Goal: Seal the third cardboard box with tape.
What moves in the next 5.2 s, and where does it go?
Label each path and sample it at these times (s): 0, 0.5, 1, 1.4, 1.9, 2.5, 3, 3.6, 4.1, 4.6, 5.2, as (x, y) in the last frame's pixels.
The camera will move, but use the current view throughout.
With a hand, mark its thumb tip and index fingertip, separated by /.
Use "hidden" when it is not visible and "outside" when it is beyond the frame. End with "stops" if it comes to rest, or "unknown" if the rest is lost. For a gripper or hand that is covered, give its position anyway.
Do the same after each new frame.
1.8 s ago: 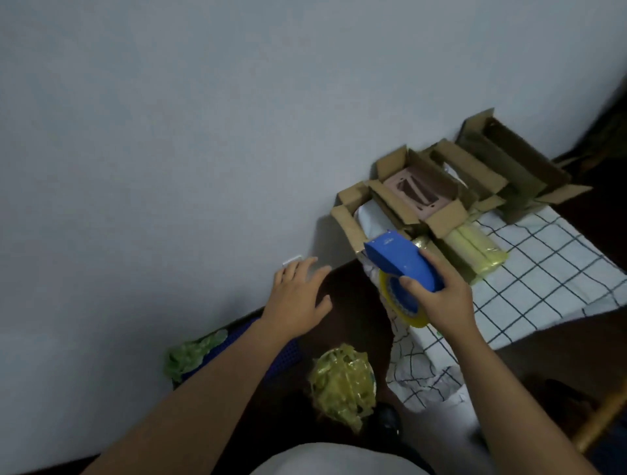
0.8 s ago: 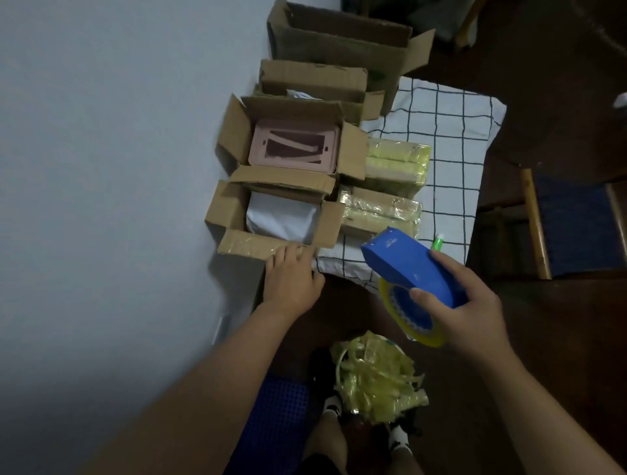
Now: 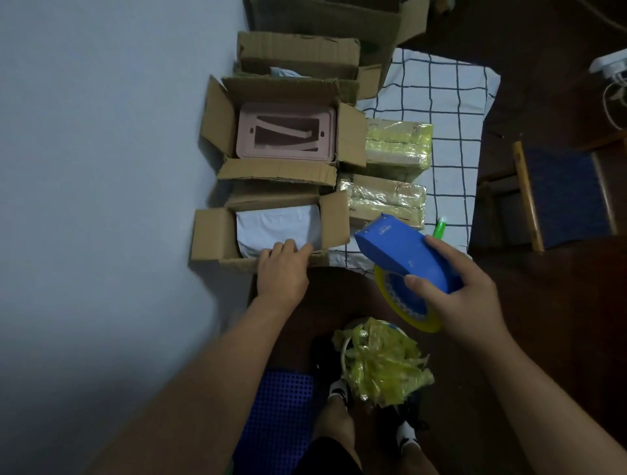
blue tape dispenser with yellow tape roll: (408, 265) (524, 313) outside outside outside outside outside outside outside outside outside
cardboard box with white parcel inside: (276, 231) (322, 288) (545, 445) outside outside outside (586, 142) (524, 77) (499, 29) (459, 67) (452, 89)
left hand: (300, 261)/(305, 251) (360, 328)/(361, 319) (611, 435)/(596, 443) outside outside outside outside/(603, 61) (562, 7)/outside (527, 25)/outside (495, 59)/(486, 44) (489, 84)/(482, 50)
right hand: (409, 279)/(424, 239) (524, 327)/(558, 281) outside outside outside outside outside outside outside outside outside

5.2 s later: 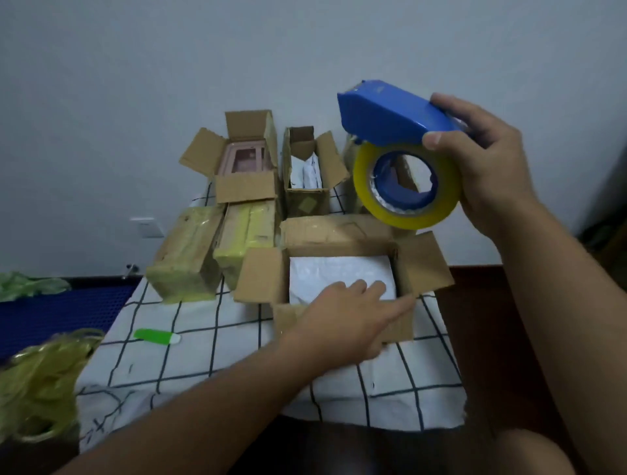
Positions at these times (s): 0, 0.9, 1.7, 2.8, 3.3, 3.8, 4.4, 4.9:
blue tape dispenser with yellow tape roll: (400, 145) (536, 271) (424, 247) (447, 209) (437, 185) (469, 182) (414, 239) (426, 238)
cardboard box with white parcel inside: (341, 279) (344, 322) (336, 322) (340, 310) stops
left hand: (381, 342)/(407, 291) (391, 385)/(383, 310) (266, 266)/(237, 247) (313, 288)/(295, 229) (331, 284)/(306, 247) (383, 315)/(390, 274) (346, 263)/(328, 230) (296, 237)/(283, 212)
right hand: (429, 135)/(432, 98) (563, 272)/(587, 226) (445, 244)/(457, 206) (480, 218)/(494, 162) (491, 198)/(496, 134) (523, 190)/(534, 138) (438, 245)/(450, 201) (459, 246)/(469, 206)

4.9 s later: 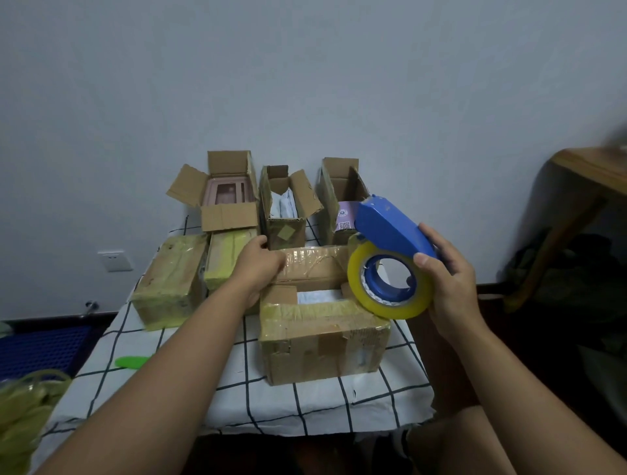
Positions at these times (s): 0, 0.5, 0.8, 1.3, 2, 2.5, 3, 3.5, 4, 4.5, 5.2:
blue tape dispenser with yellow tape roll: (391, 251) (370, 222) (356, 249) (354, 255) (352, 255) (349, 255) (338, 256) (340, 264) (355, 262) (378, 264) (367, 276)
left hand: (282, 257)/(269, 237) (307, 301)/(300, 294) (298, 269)/(302, 256) (301, 246)/(319, 238) (311, 249)/(314, 254) (297, 251)/(297, 252) (290, 267)/(290, 266) (265, 268)/(268, 269) (261, 263)/(266, 264) (238, 277)/(234, 284) (240, 294)/(240, 300)
right hand: (415, 255)/(419, 226) (396, 227)/(396, 195) (376, 253)/(379, 223) (380, 257)/(371, 226) (379, 250)/(363, 224) (375, 250)/(359, 224) (361, 252)/(348, 222) (358, 254)/(341, 214) (366, 255)/(349, 222) (383, 255)/(361, 226) (359, 265)/(337, 240)

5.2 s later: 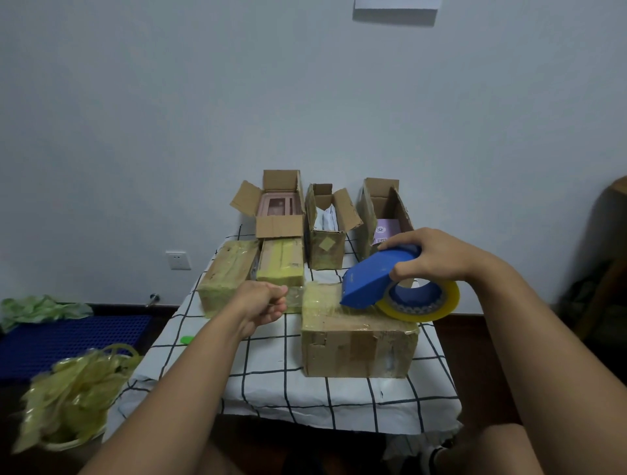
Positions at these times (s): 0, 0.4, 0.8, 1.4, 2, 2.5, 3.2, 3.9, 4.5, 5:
blue tape dispenser with yellow tape roll: (398, 282) (395, 283) (393, 287) (388, 279) (324, 287) (325, 286) (365, 295) (365, 297) (382, 300) (383, 305)
cardboard box with white parcel inside: (358, 330) (358, 330) (358, 330) (349, 328) (298, 332) stops
left hand: (287, 291)/(286, 295) (294, 309)/(296, 315) (300, 314)/(290, 303) (334, 322)/(302, 281) (288, 330)/(270, 289) (302, 322)/(276, 287) (299, 324)/(286, 291) (323, 317)/(307, 279) (321, 316)/(307, 279) (324, 326)/(303, 295)
right hand: (391, 271)/(373, 250) (387, 272)/(370, 252) (384, 274)/(369, 254) (382, 267)/(367, 246) (314, 275)/(307, 253) (314, 274)/(310, 250) (352, 285)/(343, 262) (361, 290)/(352, 263) (381, 294)/(365, 267) (382, 298)/(368, 272)

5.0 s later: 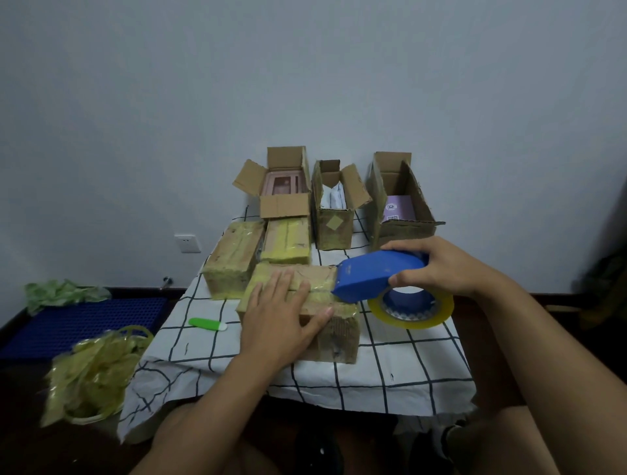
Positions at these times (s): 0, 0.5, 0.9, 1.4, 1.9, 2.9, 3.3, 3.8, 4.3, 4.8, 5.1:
blue tape dispenser with yellow tape roll: (392, 284) (391, 286) (392, 288) (388, 293) (421, 306) (414, 314) (422, 315) (394, 296) stops
left hand: (329, 307)/(308, 275) (327, 308)/(288, 272) (333, 307)/(321, 274) (356, 323)/(336, 280) (355, 322)/(341, 278) (353, 345)/(363, 296) (357, 347)/(365, 302) (359, 342)/(373, 303) (363, 336)/(345, 277) (344, 336)/(329, 279) (365, 331)/(340, 286)
right hand: (391, 277)/(376, 251) (392, 280)/(380, 252) (390, 284)/(383, 254) (388, 288)/(382, 256) (430, 302)/(414, 269) (402, 299)/(393, 286) (407, 306)/(401, 281) (388, 293)/(410, 270) (395, 297)/(418, 275) stops

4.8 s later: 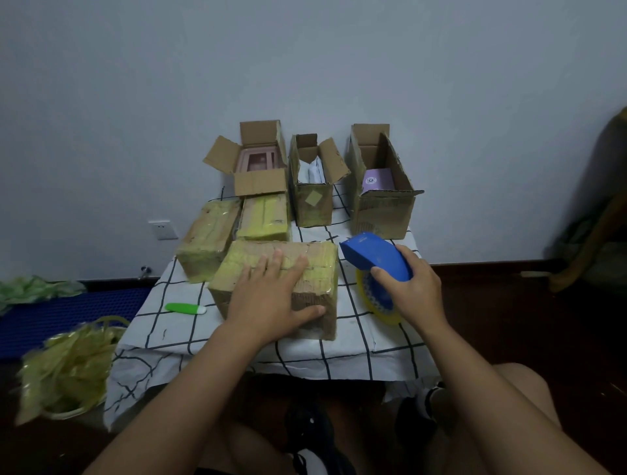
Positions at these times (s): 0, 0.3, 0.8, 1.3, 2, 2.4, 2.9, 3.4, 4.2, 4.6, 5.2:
blue tape dispenser with yellow tape roll: (377, 268) (376, 268) (377, 268) (379, 269) (354, 205) (345, 213) (401, 194) (410, 226) (397, 308) (380, 293) (368, 282)
cardboard box with white parcel inside: (276, 288) (277, 288) (276, 288) (277, 288) (271, 292) (284, 291) (323, 291) (340, 267) (326, 337) stops
left hand: (325, 307)/(308, 252) (345, 301)/(319, 259) (335, 273)/(320, 264) (349, 296)/(318, 253) (300, 284)/(274, 259) (274, 295)/(234, 255) (323, 311)/(321, 275) (352, 287)/(352, 261) (340, 244)/(357, 210) (307, 238)/(320, 219) (280, 242)/(278, 223)
right hand: (375, 268)/(397, 244) (375, 267)/(397, 245) (376, 268)/(398, 245) (377, 270)/(399, 246) (361, 199)/(380, 175) (350, 202)/(372, 179) (411, 185)/(431, 163) (442, 222)/(433, 194) (446, 299)/(388, 281) (415, 275)/(373, 244) (384, 290)/(392, 233)

